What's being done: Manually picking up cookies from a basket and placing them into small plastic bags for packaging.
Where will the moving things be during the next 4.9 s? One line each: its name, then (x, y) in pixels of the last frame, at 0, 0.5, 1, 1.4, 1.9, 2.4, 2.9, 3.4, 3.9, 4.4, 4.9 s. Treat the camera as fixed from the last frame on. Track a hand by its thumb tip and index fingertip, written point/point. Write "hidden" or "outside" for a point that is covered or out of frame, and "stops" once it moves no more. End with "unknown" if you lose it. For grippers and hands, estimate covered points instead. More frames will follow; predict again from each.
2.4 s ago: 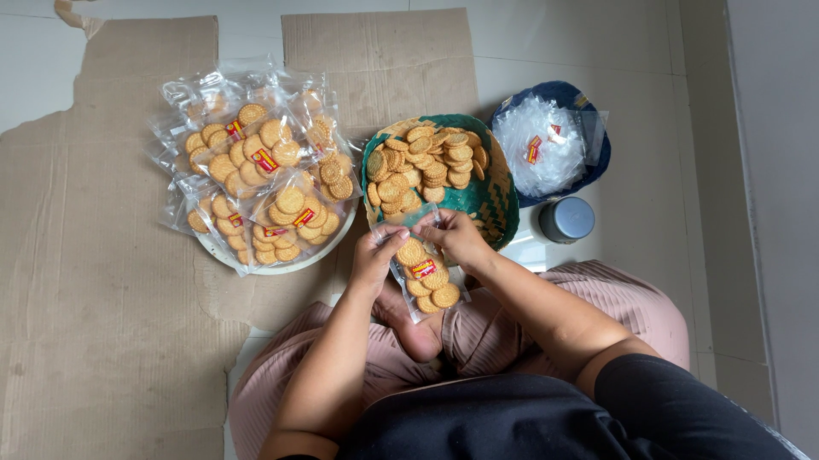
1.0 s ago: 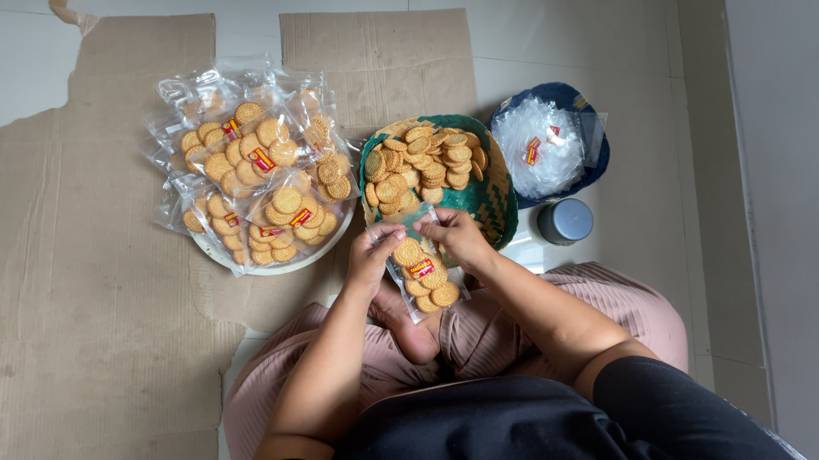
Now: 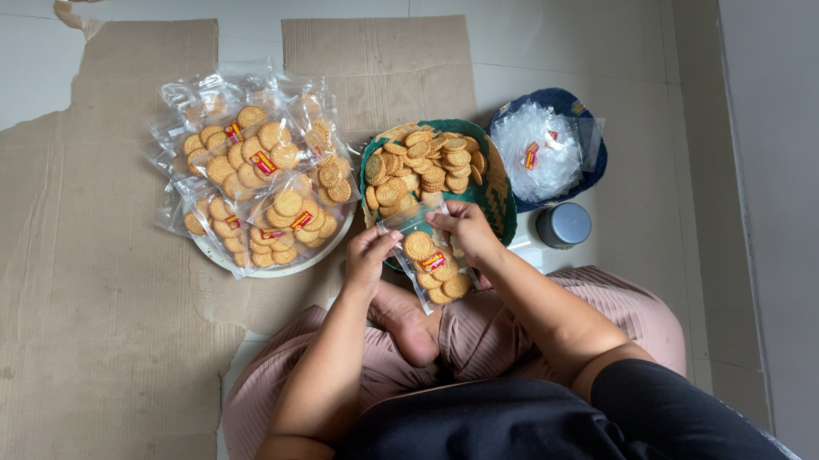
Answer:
clear plastic bag filled with cookies: (431, 261) (433, 259) (360, 158) (206, 133) (242, 162) (290, 159) stops
left hand: (398, 232)/(398, 236) (410, 231)/(410, 228) (413, 229)/(416, 226) (411, 232)/(417, 229) (412, 231)/(414, 232) (409, 231)/(413, 225) stops
right hand: (426, 216)/(429, 219) (440, 220)/(437, 217) (402, 125)/(414, 127) (287, 101)/(289, 103) (307, 145)/(315, 147) (436, 150)/(433, 142) (523, 185)/(552, 150) (526, 190)/(538, 183) (518, 179)/(549, 167) (518, 177)/(541, 157) (545, 179)/(561, 170)

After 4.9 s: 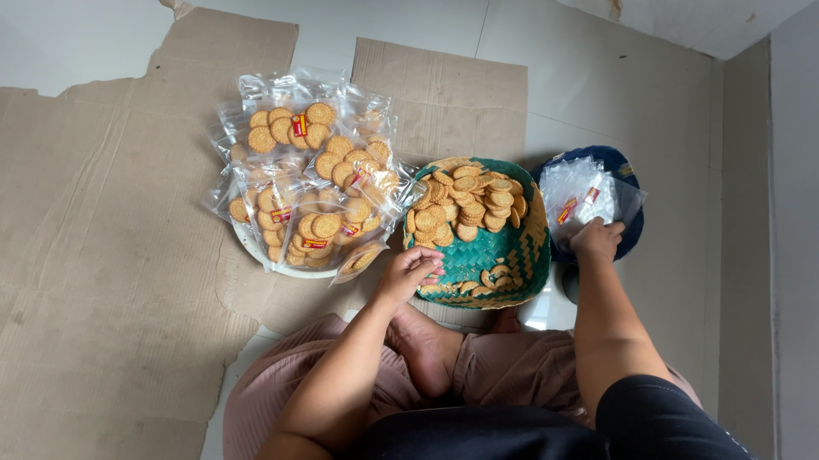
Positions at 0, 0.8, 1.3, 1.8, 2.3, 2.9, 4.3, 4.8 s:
clear plastic bag with red and yellow label: (578, 208) (605, 195) (432, 237) (418, 274) (420, 288) (429, 303) (437, 321) (437, 330)
left hand: (437, 262)/(441, 255) (435, 263)/(440, 258) (408, 237)/(425, 228) (383, 237)/(417, 223) (378, 241)/(422, 226) (406, 247)/(450, 245) (420, 250)/(463, 268) (439, 292)/(465, 289)
right hand: (575, 235)/(592, 230) (661, 218)/(686, 201) (462, 274)/(478, 243) (444, 308)/(437, 306) (443, 326)/(436, 331) (461, 263)/(477, 239) (443, 287)/(452, 273) (456, 301)/(466, 295)

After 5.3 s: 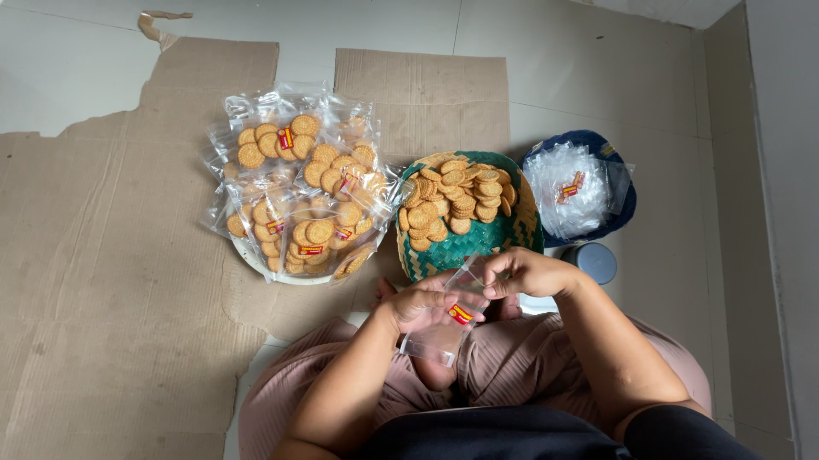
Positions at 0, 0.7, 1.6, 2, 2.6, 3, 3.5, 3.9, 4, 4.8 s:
clear plastic bag with red and yellow label: (453, 317) (449, 310) (443, 305) (431, 289) (422, 281) (424, 290) (430, 298) (434, 310) (435, 312) (443, 318)
round golden cookie: hidden hidden hidden hidden (490, 220) (498, 210) (470, 232) (457, 279) (458, 285) (447, 286)
left hand: (458, 300)/(480, 281) (450, 270)/(467, 282) (432, 261)/(475, 269) (411, 250)/(453, 255) (399, 245)/(442, 246) (408, 250)/(451, 258) (418, 256)/(458, 267) (434, 265)/(462, 278) (442, 269)/(467, 283) (457, 295)/(457, 280)
right hand: (484, 296)/(492, 298) (478, 272)/(481, 276) (422, 225)/(432, 210) (418, 216)/(421, 215) (494, 223)/(497, 217) (508, 212)/(504, 206) (476, 227)/(484, 216) (462, 264)/(457, 264) (468, 268)/(459, 269) (448, 276)/(449, 272)

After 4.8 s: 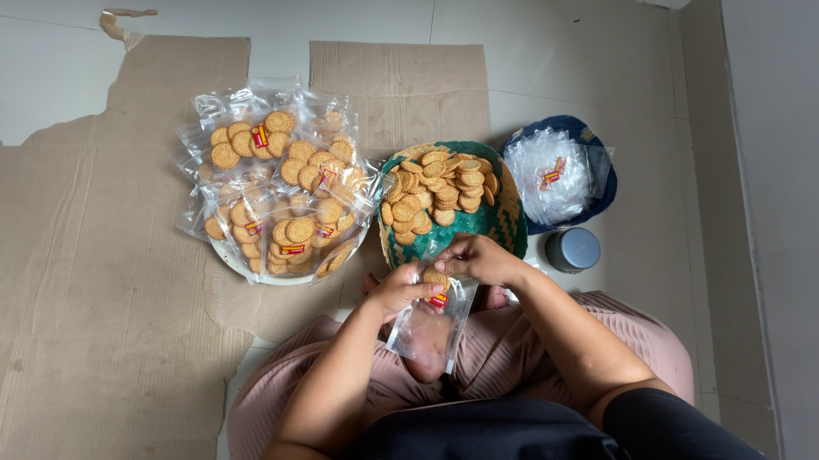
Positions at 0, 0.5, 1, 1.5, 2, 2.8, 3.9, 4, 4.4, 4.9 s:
clear plastic bag with red and yellow label: (431, 310) (425, 283) (425, 283) (424, 283) (420, 279) (426, 285) (421, 295) (421, 296) (417, 292) (418, 298)
round golden cookie: (434, 279) (417, 256) (418, 256) (416, 258) (410, 253) (420, 263) (422, 271) (423, 273) (418, 267) (425, 272)
round golden cookie: hidden hidden hidden hidden (482, 215) (459, 218) (452, 232) (450, 235) (442, 253) (449, 274)
left hand: (445, 287)/(444, 272) (426, 263)/(422, 251) (425, 264)/(423, 252) (423, 264)/(420, 252) (420, 261)/(414, 246) (432, 277)/(432, 252) (431, 282)/(434, 259) (431, 284)/(434, 262) (427, 277)/(426, 252) (434, 285)/(433, 259)
right hand: (435, 269)/(436, 264) (466, 222)/(483, 192) (472, 224)/(480, 200) (476, 216)/(483, 195) (485, 220)/(492, 203) (464, 220)/(472, 197) (457, 230)/(454, 218) (454, 232)/(450, 220) (447, 257)/(443, 239) (448, 276)/(442, 263)

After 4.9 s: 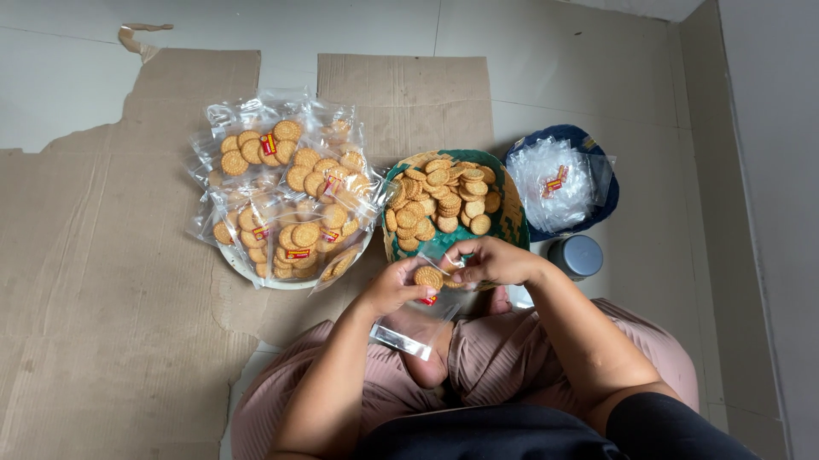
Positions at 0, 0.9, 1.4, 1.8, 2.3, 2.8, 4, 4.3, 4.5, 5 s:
clear plastic bag with red and yellow label: (421, 304) (426, 279) (425, 233) (441, 252) (431, 302) (429, 303) (424, 291) (427, 295) (429, 303) (430, 312)
round golden cookie: (427, 279) (431, 255) (447, 223) (450, 230) (430, 273) (429, 275) (425, 269) (425, 270) (429, 278) (429, 292)
round golden cookie: (452, 280) (458, 246) (468, 234) (478, 228) (454, 260) (457, 265) (449, 275) (450, 279) (452, 290) (450, 307)
left hand: (436, 291)/(436, 265) (400, 257)/(424, 242) (399, 261)/(418, 233) (364, 247)/(417, 229) (439, 291)/(434, 266) (437, 287)/(437, 267) (428, 282)/(430, 249) (429, 283)/(432, 252) (435, 288)/(438, 263) (438, 293)/(444, 276)
right hand: (451, 282)/(444, 269) (455, 264)/(449, 242) (453, 235)/(470, 225) (466, 231)/(465, 219) (445, 277)/(440, 250) (451, 279)/(455, 261) (447, 276)/(445, 261) (446, 278)/(450, 263) (447, 286)/(448, 273) (446, 300)/(446, 288)

